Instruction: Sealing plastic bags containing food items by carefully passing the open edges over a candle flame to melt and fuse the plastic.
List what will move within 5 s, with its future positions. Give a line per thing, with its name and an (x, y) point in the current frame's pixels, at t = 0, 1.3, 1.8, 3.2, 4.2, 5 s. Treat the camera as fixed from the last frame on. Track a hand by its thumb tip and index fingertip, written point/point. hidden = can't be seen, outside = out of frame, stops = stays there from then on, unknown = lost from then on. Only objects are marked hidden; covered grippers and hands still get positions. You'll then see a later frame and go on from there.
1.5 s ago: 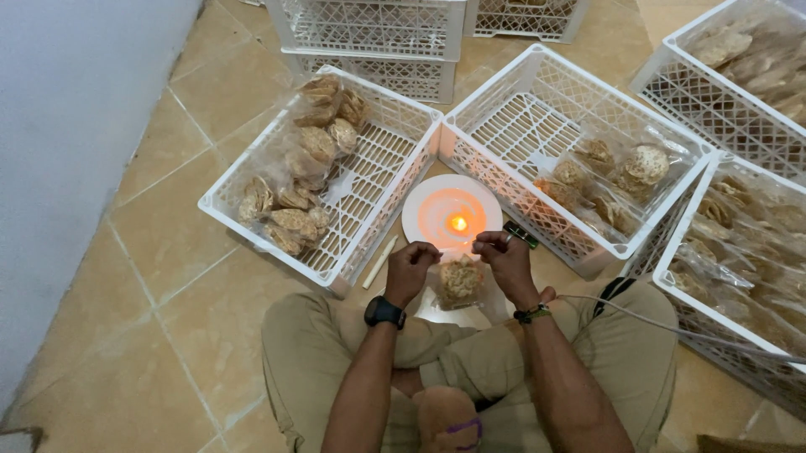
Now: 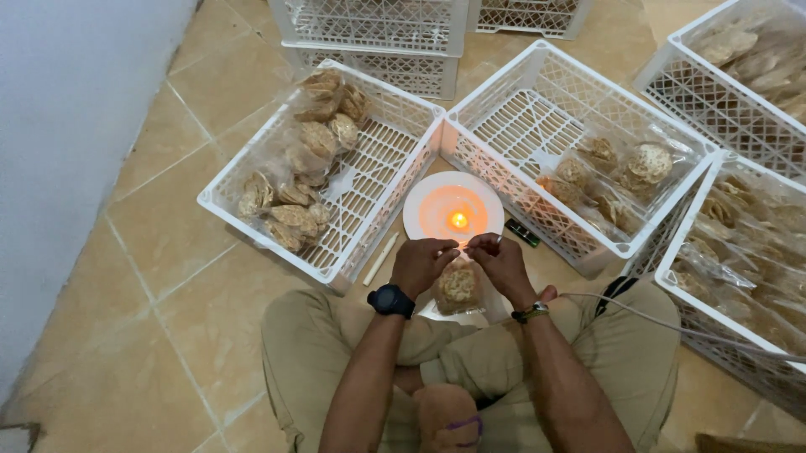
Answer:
left hand: (454, 252)/(453, 243) (432, 250)/(436, 244) stops

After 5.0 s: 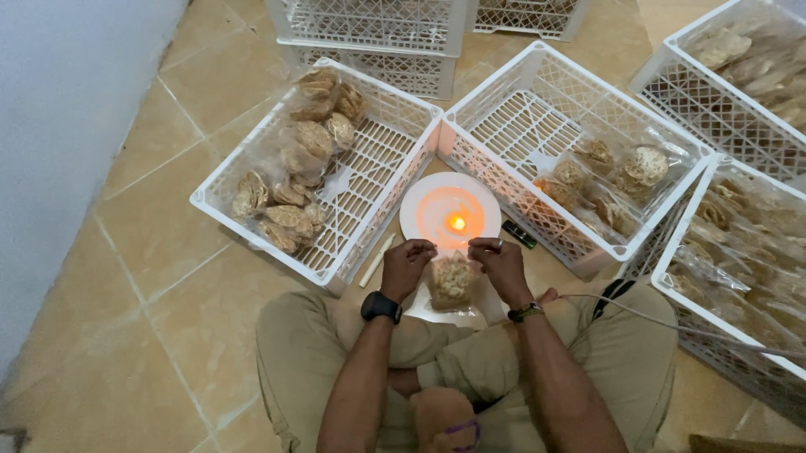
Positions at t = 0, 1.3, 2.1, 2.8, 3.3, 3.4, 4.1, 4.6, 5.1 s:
left hand: (435, 251)/(434, 246) (435, 254)/(437, 248) (444, 260)/(441, 246) (429, 261)/(434, 256) (421, 256)/(429, 253) (423, 257)/(430, 253) (449, 263)/(444, 248) (443, 260)/(441, 258) (424, 260)/(425, 258)

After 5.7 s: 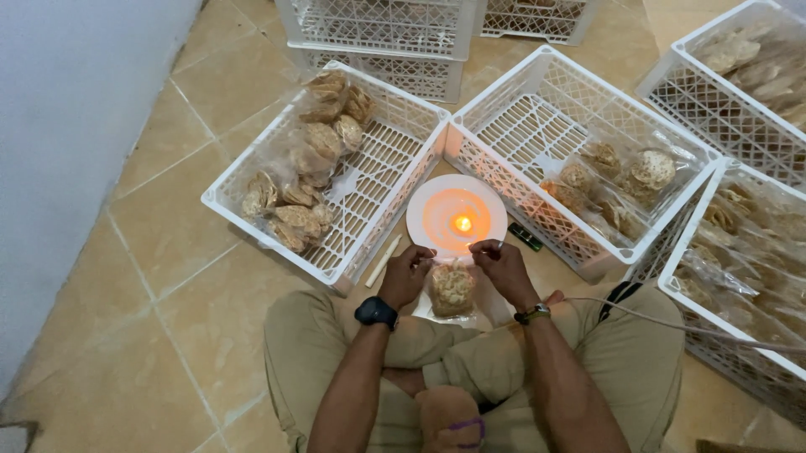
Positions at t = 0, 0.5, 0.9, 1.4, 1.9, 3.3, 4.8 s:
left hand: (429, 261)/(433, 256) (425, 259)/(430, 257) (429, 263)/(431, 261) (441, 262)/(440, 257) (443, 266)/(433, 268) (444, 264)/(454, 256) (437, 252)/(436, 253)
right hand: (476, 256)/(470, 251) (470, 257)/(468, 254) (466, 260)/(468, 253) (463, 264)/(460, 256) (468, 254)/(466, 262) (460, 265)/(459, 253) (467, 252)/(466, 255)

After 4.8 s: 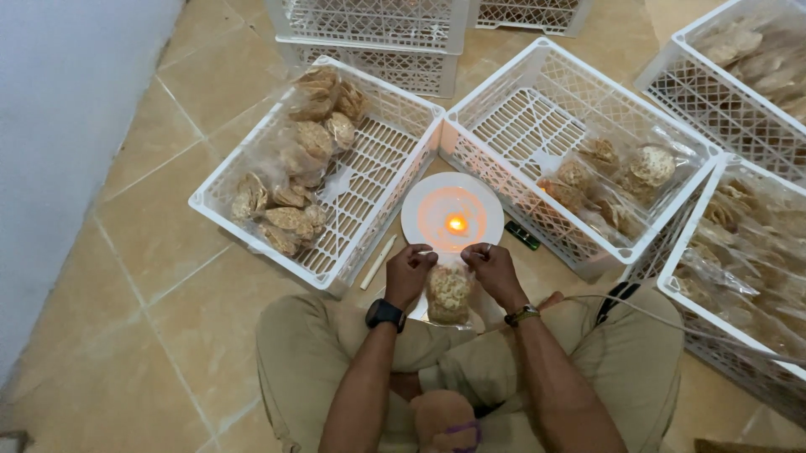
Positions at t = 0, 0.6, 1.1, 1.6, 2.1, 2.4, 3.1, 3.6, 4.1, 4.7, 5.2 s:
clear plastic bag of crackers: (448, 291) (449, 288) (454, 281) (458, 277) (469, 272) (476, 274) (477, 272) (472, 271) (465, 270) (458, 268) (468, 269)
left hand: (433, 251)/(432, 252) (427, 248)/(430, 249) (433, 237)/(433, 239) (436, 228)/(438, 228) (446, 228)/(450, 227) (453, 231)/(455, 230) (457, 227)/(457, 231) (449, 226)/(449, 228) (439, 224)/(435, 231) (431, 222)/(430, 229) (439, 223)/(441, 231)
right hand: (463, 251)/(463, 254) (471, 241)/(473, 254) (480, 240)/(478, 245) (485, 231)/(487, 236) (498, 230)/(499, 234) (504, 229)/(506, 231) (508, 227)/(509, 231) (501, 226)/(501, 230) (489, 227)/(493, 230) (482, 227)/(484, 227) (491, 228)/(497, 227)

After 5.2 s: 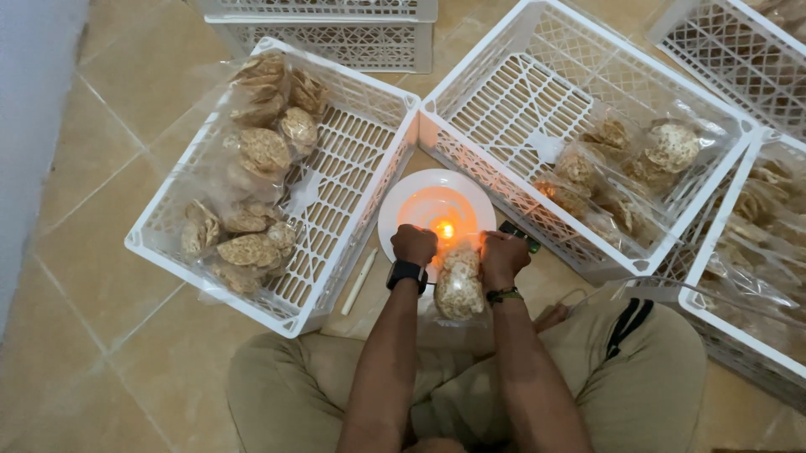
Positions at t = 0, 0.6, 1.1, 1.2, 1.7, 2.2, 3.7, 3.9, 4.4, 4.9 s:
clear plastic bag of crackers: (458, 283) (472, 282) (460, 284) (457, 284) (449, 283) (452, 281) (434, 284) (435, 284) (440, 284) (451, 283)
left hand: (424, 231)/(427, 239) (439, 235)/(441, 243) (423, 237)/(424, 243) (420, 236)/(422, 242) (411, 239)/(414, 246) (413, 237)/(415, 244) (390, 238)/(392, 243) (392, 239)/(394, 243) (398, 234)/(402, 240) (415, 232)/(414, 237)
right hand: (482, 236)/(488, 234) (491, 235)/(500, 238) (479, 237)/(486, 235) (481, 239)/(483, 236) (477, 238)/(472, 233) (477, 237)/(476, 233) (458, 242)/(455, 235) (461, 241)/(460, 234) (466, 240)/(474, 238) (477, 240)/(485, 239)

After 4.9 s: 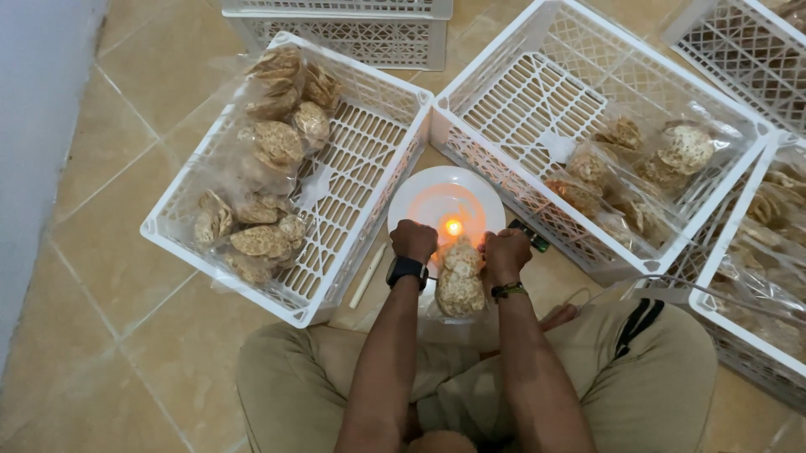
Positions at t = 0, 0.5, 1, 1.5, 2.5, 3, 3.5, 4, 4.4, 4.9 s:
clear plastic bag of crackers: (460, 279) (457, 277) (466, 278) (466, 277) (439, 302) (441, 304) (428, 304) (434, 296) (443, 294) (447, 290)
left hand: (425, 229)/(424, 234) (420, 228)/(417, 234) (431, 229)/(434, 236) (434, 226)/(441, 232) (439, 253)/(438, 251) (447, 282)/(436, 269) (420, 257)/(420, 252) (424, 241)/(425, 238) (425, 236)/(423, 239) (421, 234)/(420, 239)
right hand: (486, 238)/(495, 237) (483, 232)/(489, 232) (495, 240)/(501, 240) (495, 236)/(504, 232) (459, 259)/(464, 254) (450, 266)/(443, 267) (446, 272)/(448, 250) (466, 257)/(469, 254) (477, 251)/(474, 251) (476, 247)/(476, 241)

